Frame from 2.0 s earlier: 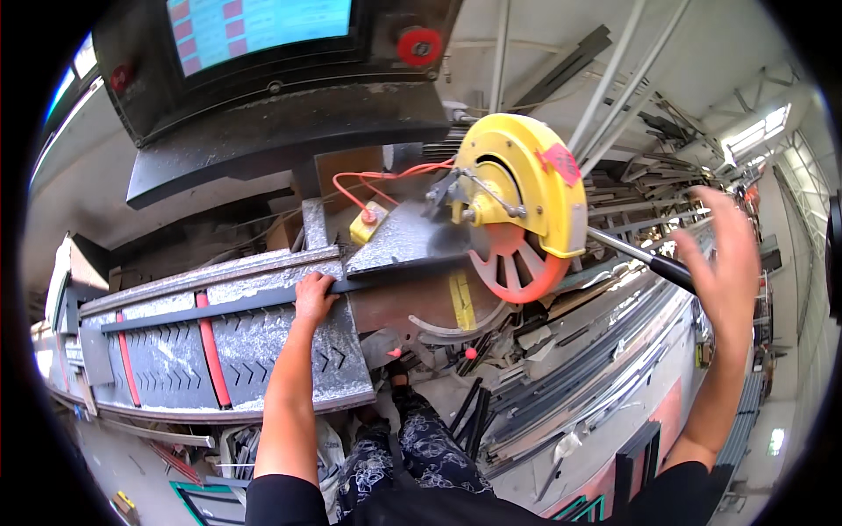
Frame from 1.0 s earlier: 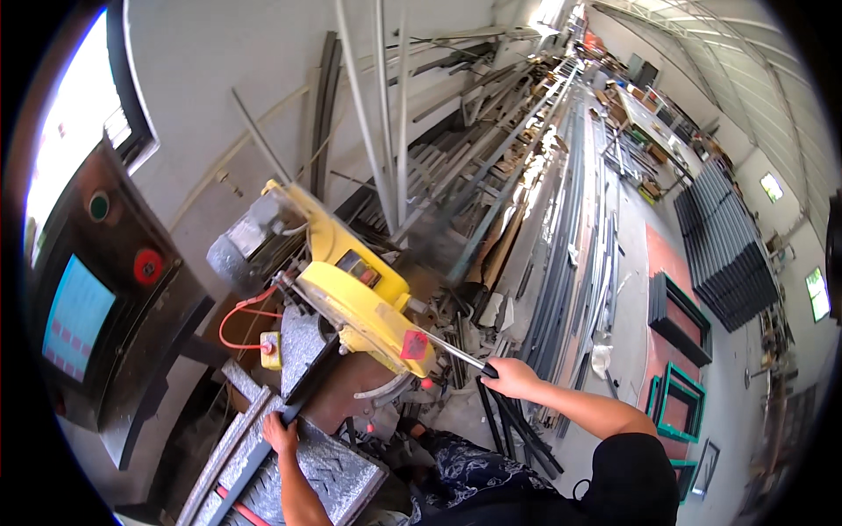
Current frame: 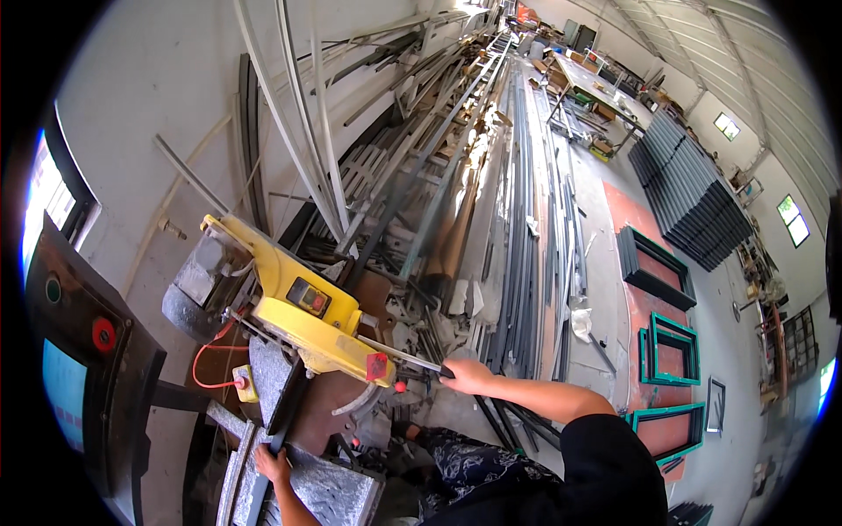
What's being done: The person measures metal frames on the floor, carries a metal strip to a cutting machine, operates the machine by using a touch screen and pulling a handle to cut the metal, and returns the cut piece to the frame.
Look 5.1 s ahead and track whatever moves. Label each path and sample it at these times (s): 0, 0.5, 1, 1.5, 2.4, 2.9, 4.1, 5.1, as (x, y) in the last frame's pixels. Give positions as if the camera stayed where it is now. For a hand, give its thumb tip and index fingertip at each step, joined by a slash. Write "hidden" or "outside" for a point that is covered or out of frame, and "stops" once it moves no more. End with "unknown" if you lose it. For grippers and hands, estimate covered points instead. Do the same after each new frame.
yellow chop saw head with handle: (320, 334) (308, 317) (229, 321) (273, 279) (273, 279) (273, 279) (273, 279) (279, 295)
long dark metal strip: (267, 467) (265, 473) (334, 517) outside (365, 475) stops
long dark metal strip: hidden hidden hidden hidden (303, 412) (276, 481) (267, 471) (267, 461)
left hand: (282, 452)/(268, 448) (291, 442)/(277, 440) (363, 479)/(347, 478) (383, 485)/(364, 488) (327, 446)/(300, 443) (271, 507)/(269, 506) (296, 437)/(278, 438) (282, 441)/(270, 439)
right hand: (442, 381)/(449, 372) (441, 349)/(453, 329) (323, 267)/(329, 245) (367, 280)/(369, 275) (322, 386)/(325, 386) (352, 396)/(346, 390) (309, 372)/(316, 379) (362, 311)/(392, 288)

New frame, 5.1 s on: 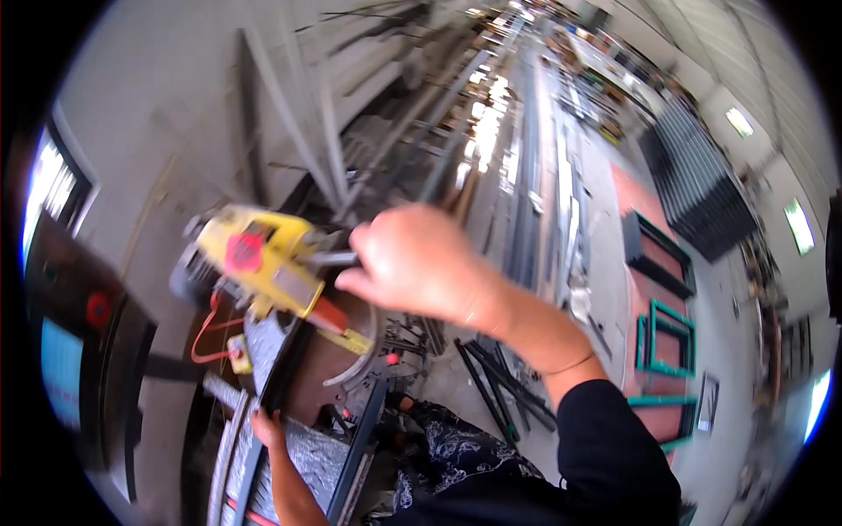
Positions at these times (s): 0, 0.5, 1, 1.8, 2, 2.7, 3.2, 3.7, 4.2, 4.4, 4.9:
yellow chop saw head with handle: (266, 267) (302, 300) (297, 302) (289, 295) (272, 283) (245, 266) stops
long dark metal strip: (261, 434) hidden hidden (249, 456) (291, 480) (331, 505) (340, 508) (346, 518) stops
long dark metal strip: hidden hidden hidden hidden hidden hidden hidden hidden (325, 337) (294, 400) (281, 470)
right hand: (345, 285)/(378, 262) (417, 349)/(427, 341) (416, 355)/(425, 349) (428, 344)/(447, 335) (370, 303)/(409, 282) (288, 223)/(325, 194) (367, 147)/(360, 162) (353, 281)/(346, 268) (322, 346)/(325, 344) (275, 457)/(269, 453) (330, 394)/(327, 387)

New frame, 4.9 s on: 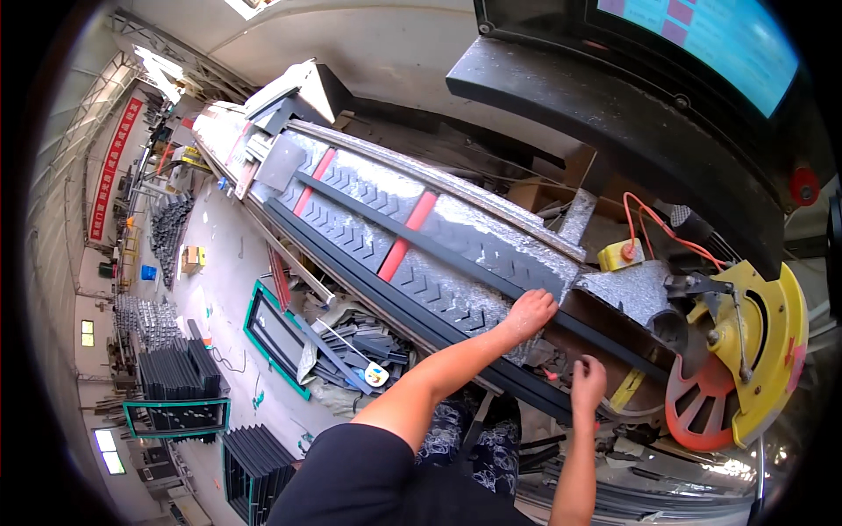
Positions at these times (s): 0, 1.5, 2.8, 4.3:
yellow chop saw head with handle: (753, 348) (753, 348) (713, 376) (681, 355)
long dark metal strip: (487, 279) (505, 256) (495, 240) (523, 245)
left hand: (546, 314)/(550, 307) (550, 299)/(557, 283) (553, 287)/(547, 271) (554, 281)/(552, 262)
right hand: (579, 363)/(584, 359) (612, 319)/(602, 324) (639, 510)/(647, 508) (594, 470)/(598, 472)

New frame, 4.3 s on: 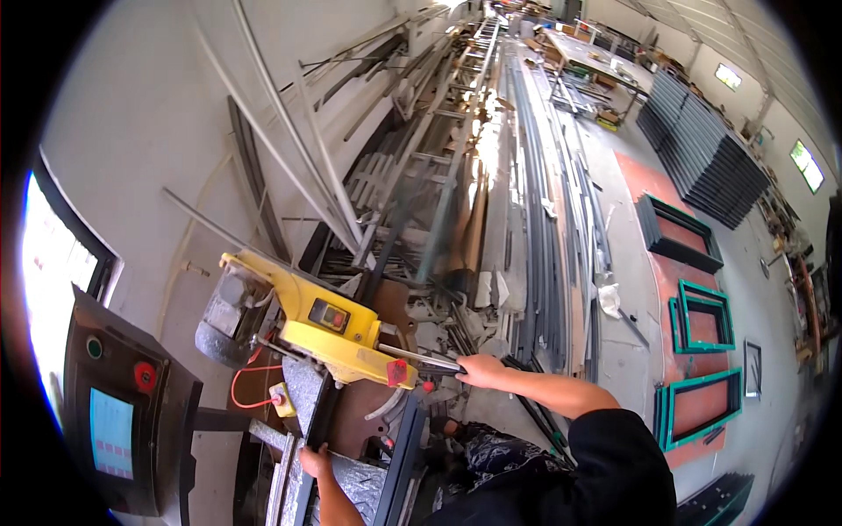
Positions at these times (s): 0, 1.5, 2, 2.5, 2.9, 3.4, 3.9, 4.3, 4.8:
yellow chop saw head with handle: (335, 342) (272, 319) stops
long dark metal strip: (399, 487) (399, 487) (399, 487) (399, 487) (399, 487) (399, 487) outside outside outside
long dark metal strip: (391, 484) (391, 484) (391, 484) (391, 484) (391, 484) (391, 484) outside outside outside
long dark metal strip: (309, 467) outside outside outside outside outside outside outside outside
left hand: (325, 445)/(311, 448) (422, 506)/(408, 509) (483, 508)/(478, 511) outside (519, 518)/(518, 519) outside (561, 522)/(561, 521) outside outside
right hand: (458, 378)/(463, 368) (279, 262)/(275, 255) (304, 232)/(307, 231) (311, 240)/(312, 241) (347, 258)/(347, 260) (397, 513)/(370, 510) (388, 519)/(349, 513) (385, 522)/(359, 516) (379, 521)/(351, 514)

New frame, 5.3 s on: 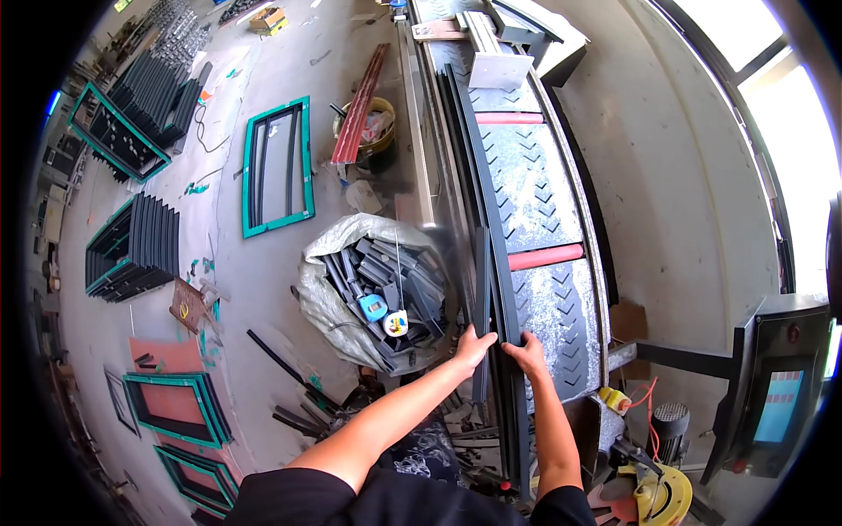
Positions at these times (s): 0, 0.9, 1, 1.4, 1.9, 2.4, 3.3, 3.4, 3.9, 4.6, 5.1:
long dark metal strip: (497, 276) (477, 283) (472, 280) (462, 277) (279, 209) (155, 271) (149, 331) (148, 332) (141, 341) (157, 323) (190, 328)
long dark metal strip: (504, 276) (486, 283) (480, 280) (470, 277) (278, 206) (153, 267) (146, 328) (145, 329) (138, 338) (154, 320) (187, 325)
long dark metal strip: (510, 276) (494, 283) (488, 279) (478, 277) (276, 202) (150, 264) (143, 325) (141, 327) (135, 335) (152, 318) (184, 322)
short dark metal strip: (482, 313) (459, 313) (453, 311) (435, 321) (259, 288) (135, 329) (129, 356) (127, 361) (125, 395) (127, 402) (155, 398)
left hand: (495, 334)/(490, 321) (476, 329)/(472, 324) (472, 330)/(468, 322) (454, 334)/(453, 323) (292, 338)/(304, 318) (148, 332)/(155, 320) (132, 346)/(137, 342) (129, 352)/(135, 348) (130, 387)/(133, 387) (128, 396)/(132, 397) (153, 392)/(156, 393)
right hand: (503, 345)/(513, 338) (486, 353)/(498, 337) (475, 363)/(495, 337) (456, 375)/(488, 342) (313, 381)/(323, 335) (166, 357)/(165, 316) (128, 346)/(134, 339) (127, 350)/(133, 344) (115, 357)/(122, 353) (129, 336)/(133, 331) (171, 338)/(173, 328)

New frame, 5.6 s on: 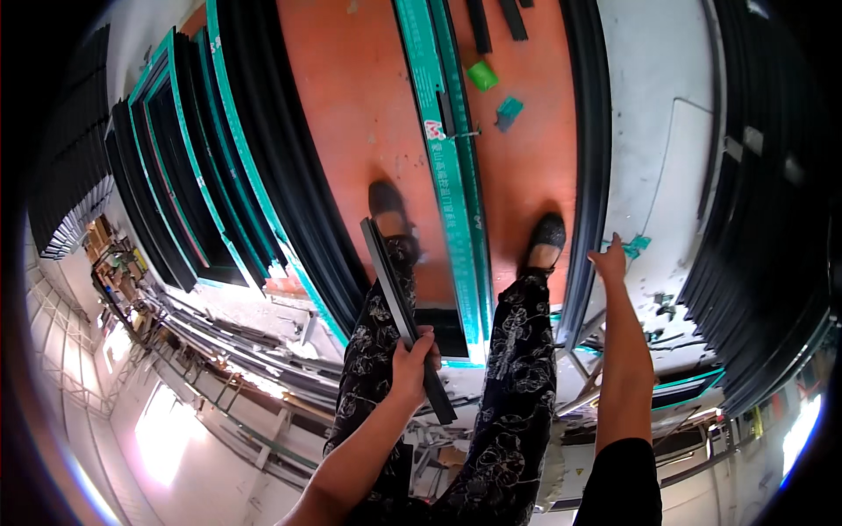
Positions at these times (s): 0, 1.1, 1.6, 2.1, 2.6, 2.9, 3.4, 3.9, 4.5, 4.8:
short dark metal strip: (407, 322) (187, 245) (70, 127) hidden outside outside outside outside outside outside
left hand: (430, 334)/(430, 329) (195, 256)/(219, 238) (70, 125)/(88, 97) (144, 1)/outside outside outside outside outside outside outside
right hand: (590, 252)/(616, 232) (289, 316)/(297, 309) (96, 73)/(105, 93) unknown

